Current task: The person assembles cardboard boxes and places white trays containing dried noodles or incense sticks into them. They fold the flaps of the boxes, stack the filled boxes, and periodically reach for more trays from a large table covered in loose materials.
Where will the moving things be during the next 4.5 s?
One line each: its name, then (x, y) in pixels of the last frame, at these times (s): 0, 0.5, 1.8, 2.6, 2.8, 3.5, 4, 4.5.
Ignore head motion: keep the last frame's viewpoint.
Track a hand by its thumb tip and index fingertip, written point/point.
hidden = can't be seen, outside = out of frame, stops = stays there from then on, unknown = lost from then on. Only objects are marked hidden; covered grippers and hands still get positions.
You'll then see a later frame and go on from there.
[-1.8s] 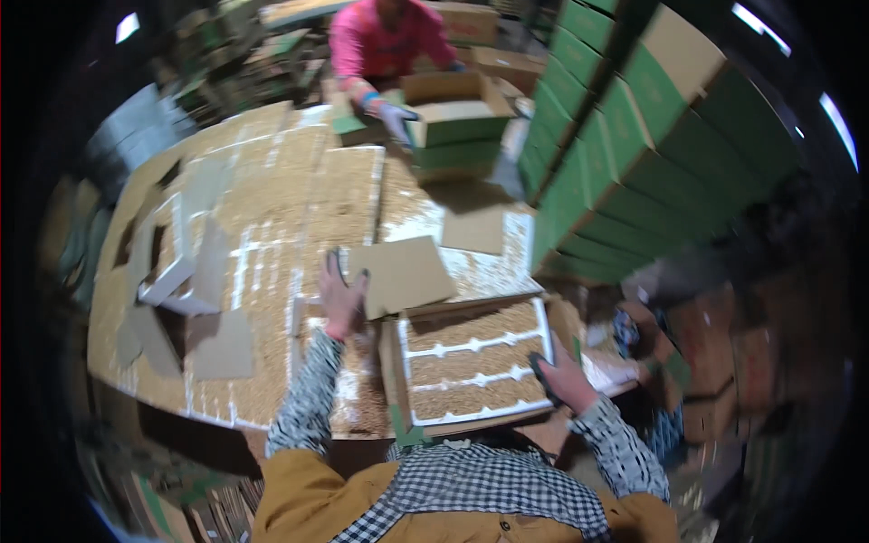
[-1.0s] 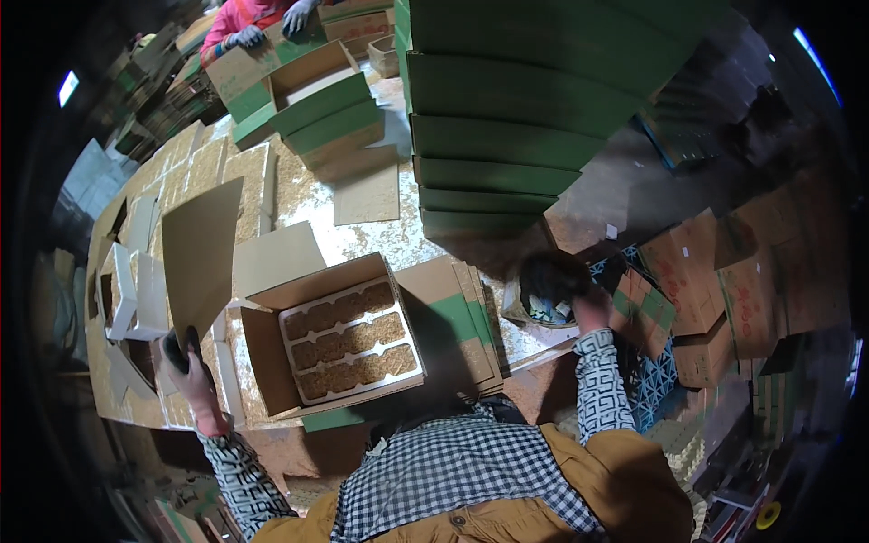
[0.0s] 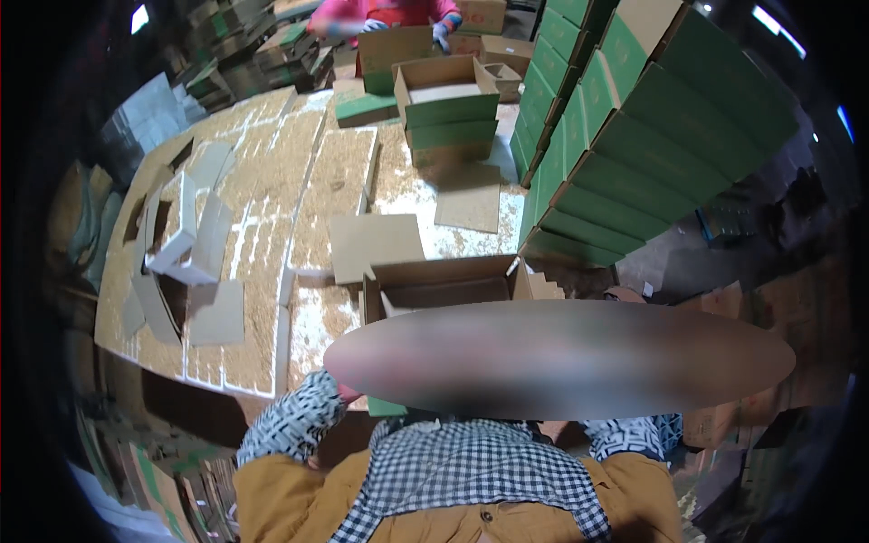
green and brown cardboard box: (441, 292) (434, 341) (682, 33) (702, 32) (702, 32) (676, 80) outside outside
cardboard sheet: (445, 293) (435, 344) hidden hidden hidden hidden hidden hidden
tall stack of green boxes: (638, 149) (638, 149) (638, 149) (638, 149) (638, 149) (647, 127) (584, 116) (584, 116)
round brown container of labels: (616, 318) (616, 318) (616, 318) (616, 318) (616, 318) (616, 318) (616, 318) (547, 345)
green and brown cardboard box: (554, 329) (554, 329) (554, 329) (554, 329) (554, 329) (554, 329) (554, 329) (401, 347)
left hand: (401, 387)/(410, 356) (377, 362)/(362, 339) (635, 85)/(595, 29) (384, 327)/(356, 303) (490, 269)/(460, 220) (546, 248)/(517, 209) (481, 266)/(453, 230) (314, 356)/(286, 335)
right hand: (488, 339)/(472, 324) (480, 331)/(488, 299) (738, 144)/(726, 128) (602, 286)/(628, 265) (795, 172)/(802, 161) (755, 188)/(761, 176) (666, 293)/(672, 275) (559, 350)/(566, 331)

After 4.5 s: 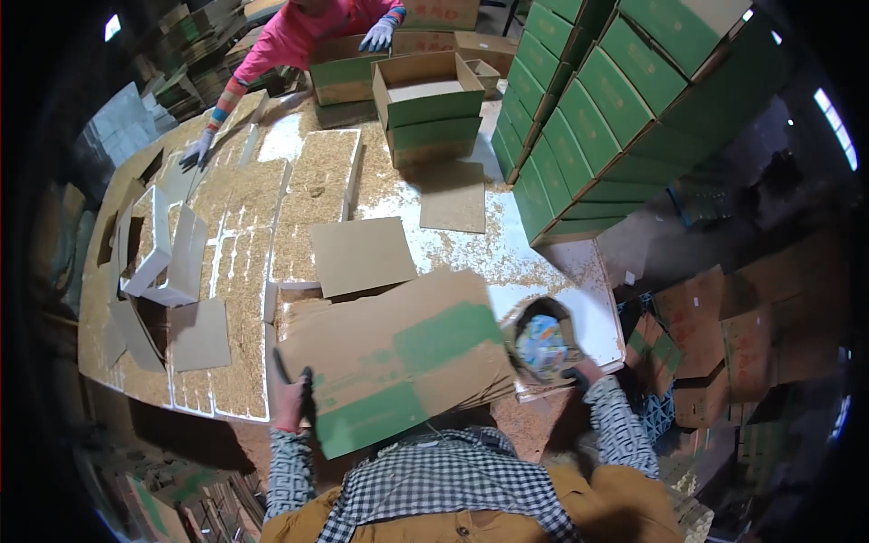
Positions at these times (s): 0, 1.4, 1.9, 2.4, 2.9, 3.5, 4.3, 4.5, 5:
round brown container of labels: (542, 342) hidden (510, 356) stops
green and brown cardboard box: (394, 360) (371, 359) (355, 368) (368, 368) (361, 330) (397, 314) (367, 379) (376, 397) (348, 325)
white foam tray with husks: (220, 380) (220, 380) (220, 380) (220, 380) (220, 380) (240, 354) (354, 263) (401, 305) (359, 318)
cardboard sheet: (200, 335) (200, 335) (200, 335) (200, 335) (200, 335) (200, 335) (200, 335) (200, 335) (238, 379)
left hand: (301, 374)/(269, 354) (357, 448)/(350, 394) (299, 388)/(283, 353) (299, 369)/(304, 343) (303, 374)/(281, 350) (240, 389)/(223, 399) (265, 298)/(262, 271) (273, 305)/(272, 284) (225, 362)/(223, 332)
right hand: (553, 345)/(557, 325) (393, 306)/(399, 250) (402, 387)/(405, 315) (452, 435)/(410, 424) (446, 280)/(443, 270) (429, 296)/(450, 243) (444, 277)/(432, 265) (464, 337)/(475, 295) (404, 318)/(410, 313)

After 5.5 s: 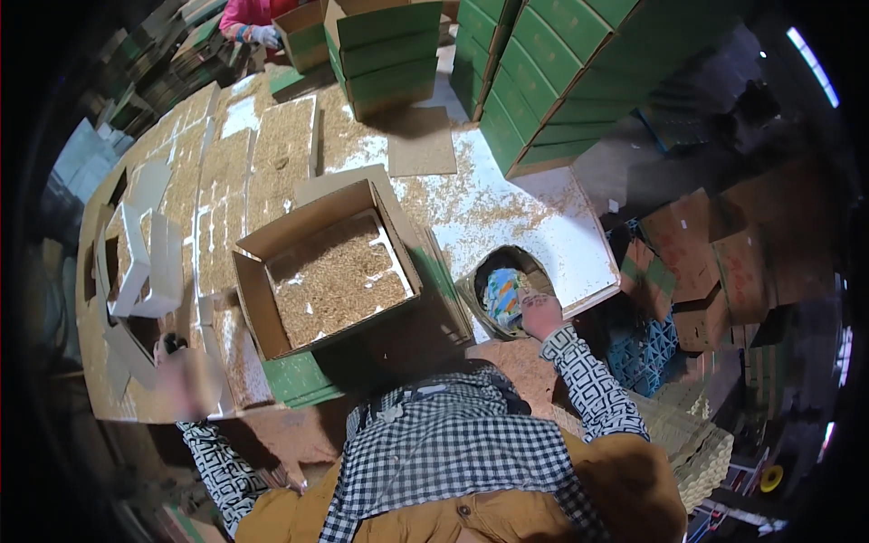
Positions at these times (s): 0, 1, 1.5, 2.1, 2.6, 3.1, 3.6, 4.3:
green and brown cardboard box: (330, 278) (330, 278) (330, 278) (333, 289) (579, 228) (554, 201) stops
cardboard sheet: (206, 339) (235, 210) (308, 288) (326, 290) (580, 237) (565, 202) stops
green and brown cardboard box: (310, 377) (310, 377) (310, 377) (319, 347) (327, 323) (327, 329) (339, 315) (331, 320)
left hand: (182, 359)/(177, 359) (239, 297)/(222, 269) (327, 335)/(330, 294) (297, 305)/(292, 298) (348, 329)/(313, 298) (272, 349)/(237, 338) (279, 328)/(247, 313) (225, 334)/(226, 330)
right hand: (511, 305)/(519, 286) (374, 233)/(366, 218) (480, 265)/(489, 232) (389, 261)/(395, 241) (615, 232)/(619, 231) (563, 232)/(566, 217) (483, 264)/(489, 240) (378, 277)/(409, 252)

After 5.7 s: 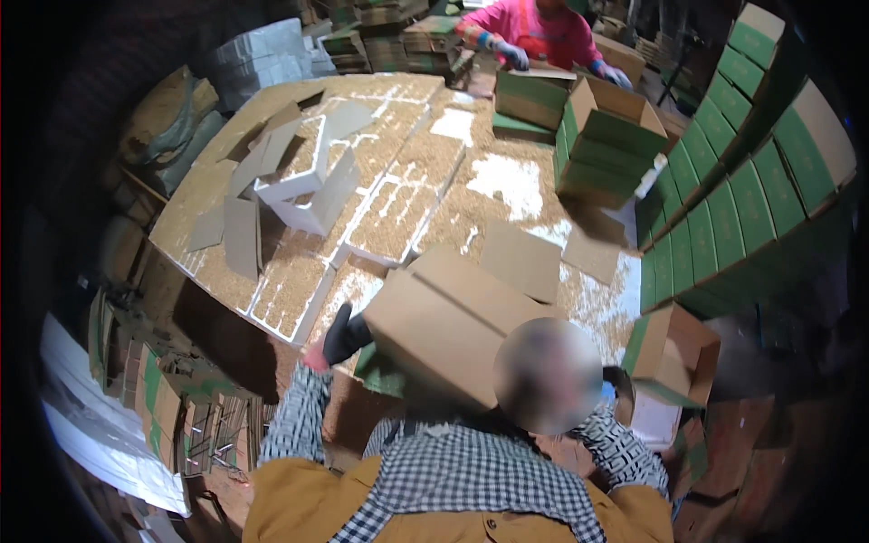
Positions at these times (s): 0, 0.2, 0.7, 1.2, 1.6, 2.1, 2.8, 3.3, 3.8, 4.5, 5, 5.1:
green and brown cardboard box: (455, 333) (494, 335) (486, 336) (473, 325) (457, 375) (453, 334) (471, 331) (471, 331) (471, 331) (471, 331) (471, 331) (434, 343)
white foam tray with husks: (390, 221) (390, 221) (404, 225) (421, 196) (496, 280) (456, 327) (516, 340) (516, 340) (516, 340) (516, 340) hidden hidden
cardboard sheet: (521, 259) (521, 259) (521, 259) (521, 259) (521, 259) (521, 259) (498, 228) (346, 208) (420, 256) (463, 301) (454, 334) (454, 334)
small colorful label: hidden hidden hidden hidden hidden hidden hidden (634, 373) (582, 369) (505, 359) hidden hidden
left hand: (356, 308)/(388, 306) (413, 331)/(406, 294) (388, 247)/(370, 258) (371, 217)/(380, 210) (399, 285)/(397, 254) (404, 212)/(412, 204) (455, 215)/(461, 201) (291, 288)/(283, 271) (326, 310)/(328, 290) (421, 369)/(426, 353) (382, 359)/(380, 314) (411, 365)/(398, 315)
right hand: (526, 386)/(517, 354) (567, 319)/(559, 310) (537, 328)/(575, 292) (536, 321)/(543, 289) (575, 321)/(569, 303) (511, 371)/(537, 343) (581, 449)/(596, 441) (627, 380)/(638, 362) (613, 421)/(620, 404) (541, 319)/(550, 285) (525, 347)/(527, 317) (491, 353)/(498, 329)

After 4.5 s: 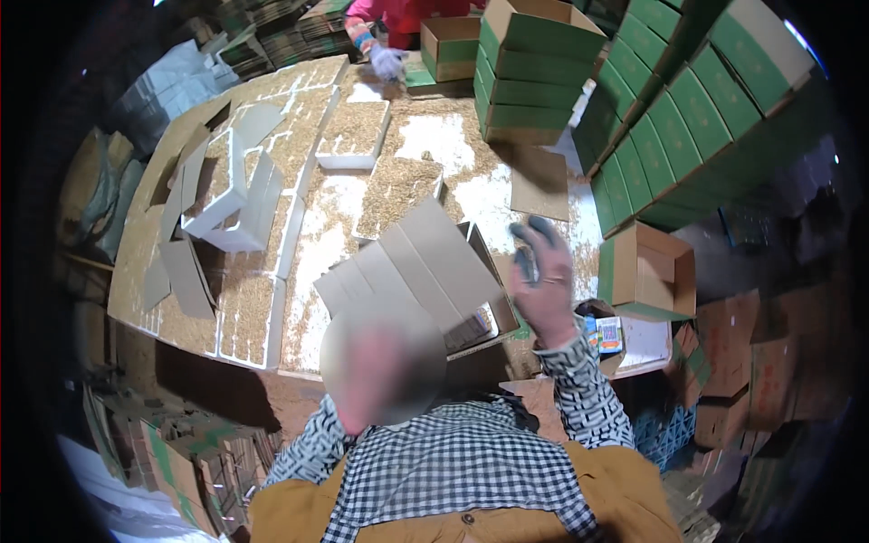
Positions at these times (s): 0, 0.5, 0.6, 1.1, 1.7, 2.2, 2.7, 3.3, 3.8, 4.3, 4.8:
green and brown cardboard box: (434, 305) (434, 305) (399, 325) (570, 285) (671, 272) (670, 262) stops
cardboard sheet: (411, 278) (408, 322) (408, 322) (637, 285) (682, 274) stops
green and brown cardboard box: (351, 336) (351, 336) (351, 336) (351, 336) (351, 336) (351, 336) (423, 306) (447, 297) (464, 312) (435, 314) (420, 323)
left hand: (396, 355)/(395, 337) (354, 358)/(338, 312) (386, 353)/(357, 307) (445, 277)/(455, 268) (608, 288)/(590, 285) (493, 253)/(482, 235) (313, 269)/(312, 262) (310, 277)/(317, 243) (428, 393)/(419, 344) (358, 327)/(335, 281) (382, 333)/(365, 292)
right hand: (502, 270)/(501, 233) (495, 302)/(488, 270) (462, 316)/(461, 290) (608, 310)/(611, 284) (699, 289)/(696, 286) (732, 304)/(731, 298) (522, 296)/(550, 283) (562, 267)/(584, 232) (482, 287)/(481, 240) (511, 274)/(500, 270) (426, 185)/(438, 158)

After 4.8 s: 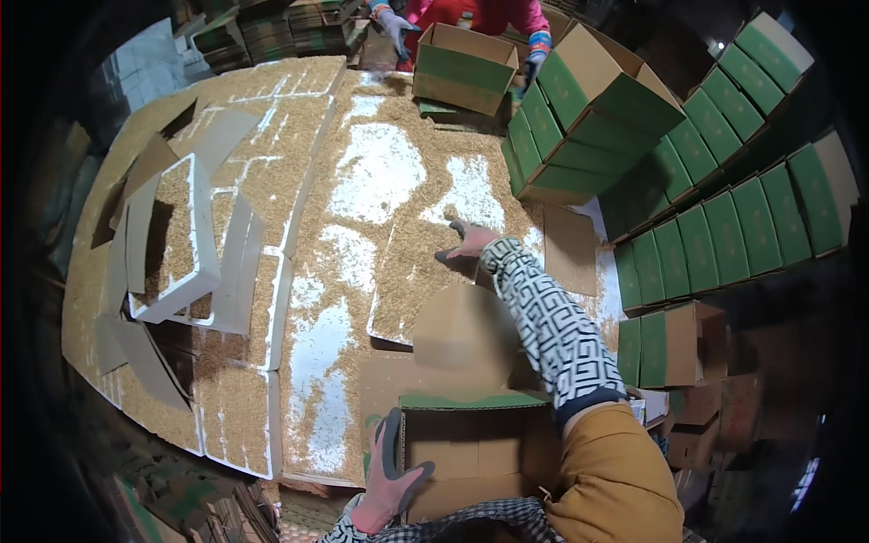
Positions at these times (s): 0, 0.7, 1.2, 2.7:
green and brown cardboard box: (475, 455) (515, 411) (473, 440) (473, 440)
white foam tray with husks: (424, 278) (642, 346) (462, 431) hidden
cardboard sheet: (570, 250) (570, 250) (570, 250) (426, 418)
left hand: (433, 471)/(397, 417) (453, 397)/(429, 366) (406, 318)/(406, 296) (450, 481)/(462, 461)
right hand: (444, 256)/(454, 217) (696, 353)/(696, 317) (518, 445)/(547, 414) (529, 438)/(519, 405)

